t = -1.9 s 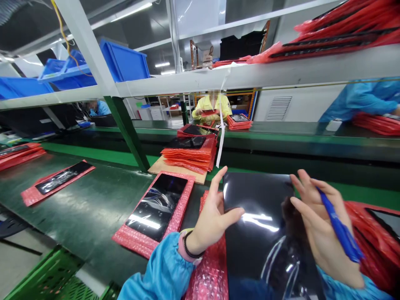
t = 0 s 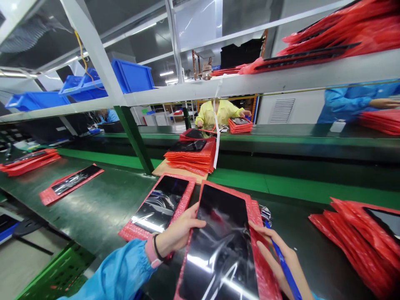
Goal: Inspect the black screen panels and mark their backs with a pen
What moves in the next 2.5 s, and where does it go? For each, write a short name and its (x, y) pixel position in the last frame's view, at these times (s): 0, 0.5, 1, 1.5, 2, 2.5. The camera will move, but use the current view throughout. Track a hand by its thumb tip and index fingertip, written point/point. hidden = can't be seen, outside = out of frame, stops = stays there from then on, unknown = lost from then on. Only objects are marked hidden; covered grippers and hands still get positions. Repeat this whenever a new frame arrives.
black screen panel: (220, 242) (157, 207) (161, 203) (159, 200) stops
black screen panel: hidden (228, 250) (228, 250) (228, 252) (230, 249) (229, 216)
red bubble wrap sleeve: (250, 238) (179, 216) (177, 216) (178, 207) stops
blue pen: (284, 265) (296, 264) (289, 288) (283, 290) (292, 277) (349, 268)
left hand: (209, 227)/(213, 202) (152, 198)/(159, 187) (163, 188)/(164, 181) (204, 231)/(206, 222) (224, 240)/(226, 225) (214, 197)/(214, 189)
right hand: (259, 241)/(253, 229) (269, 237)/(260, 232) (247, 256)/(254, 271) (242, 267)/(258, 289) (246, 258)/(258, 276) (310, 228)/(289, 217)

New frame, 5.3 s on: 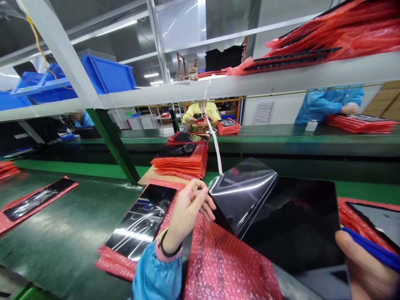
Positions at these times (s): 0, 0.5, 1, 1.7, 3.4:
black screen panel: (288, 225) (319, 229) (228, 184) (219, 187) (227, 224)
blue pen: hidden hidden hidden (273, 217) (342, 271)
left hand: (208, 187)/(206, 193) (209, 185)/(206, 188) (171, 196)/(173, 193) (187, 235)/(187, 238) (173, 181)/(173, 185)

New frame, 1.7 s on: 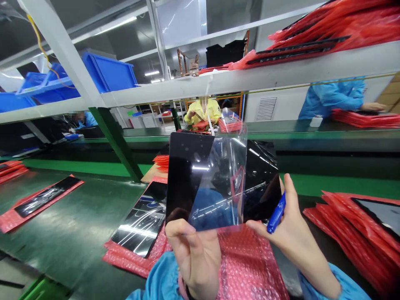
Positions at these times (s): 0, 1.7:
black screen panel: (222, 183) (230, 219)
blue pen: (277, 212) (348, 265)
left hand: (191, 229)/(190, 232) (176, 177)/(176, 182)
right hand: (246, 215)/(288, 174) (277, 223)/(266, 229)

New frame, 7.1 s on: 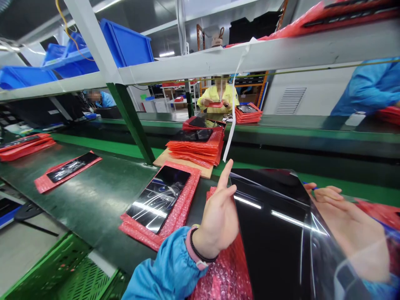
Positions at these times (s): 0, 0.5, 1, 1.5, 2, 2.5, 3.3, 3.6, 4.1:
black screen panel: (281, 242) (283, 243) (302, 256) (251, 264) (247, 262) (246, 273) (174, 215) (155, 201) hidden
red bubble wrap sleeve: (225, 275) (225, 275) (225, 275) (225, 275) (225, 275) (299, 254) (207, 236) (180, 215) hidden
blue pen: hidden hidden (375, 232) (326, 250) (295, 242) (293, 290) (328, 275) (319, 274) (316, 284)
left hand: (237, 188)/(232, 160) (237, 191)/(232, 159) (261, 209)/(235, 161) (227, 202)/(218, 183) (215, 208)/(205, 188) (211, 236)/(209, 229) (168, 197)/(173, 184) (150, 190)/(155, 182) unknown

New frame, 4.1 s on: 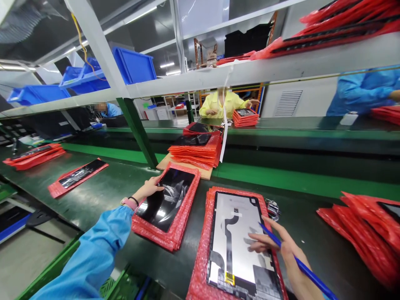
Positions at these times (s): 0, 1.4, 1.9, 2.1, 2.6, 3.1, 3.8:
black screen panel: (241, 243) (242, 242) (255, 230) (254, 214) (226, 193) (227, 195) (244, 199)
red bubble wrap sleeve: (269, 225) (269, 225) (269, 225) (337, 279) (294, 255) (239, 274) (252, 228)
blue pen: (299, 262) (303, 258) outside (388, 268) (368, 264) (295, 271) (327, 215)
right hand: (282, 237)/(261, 220) (261, 237)/(267, 253) (358, 231)/(326, 216) (341, 228)/(317, 208) (294, 226)/(290, 212) (276, 250)/(276, 226) (283, 203)/(281, 205)

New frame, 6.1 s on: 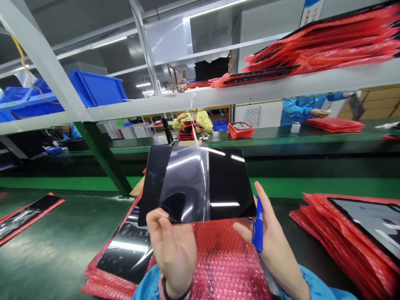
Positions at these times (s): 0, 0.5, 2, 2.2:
black screen panel: (197, 183) (203, 185) (209, 231) (213, 238)
blue pen: (258, 225) (289, 250) (304, 251) (298, 251)
left hand: (160, 217)/(164, 215) (147, 204)/(153, 201) (158, 193)/(161, 199) (162, 200)/(177, 204)
right hand: (235, 216)/(255, 181) (248, 225)/(259, 188) (255, 232)/(245, 232) (248, 227)/(240, 219)

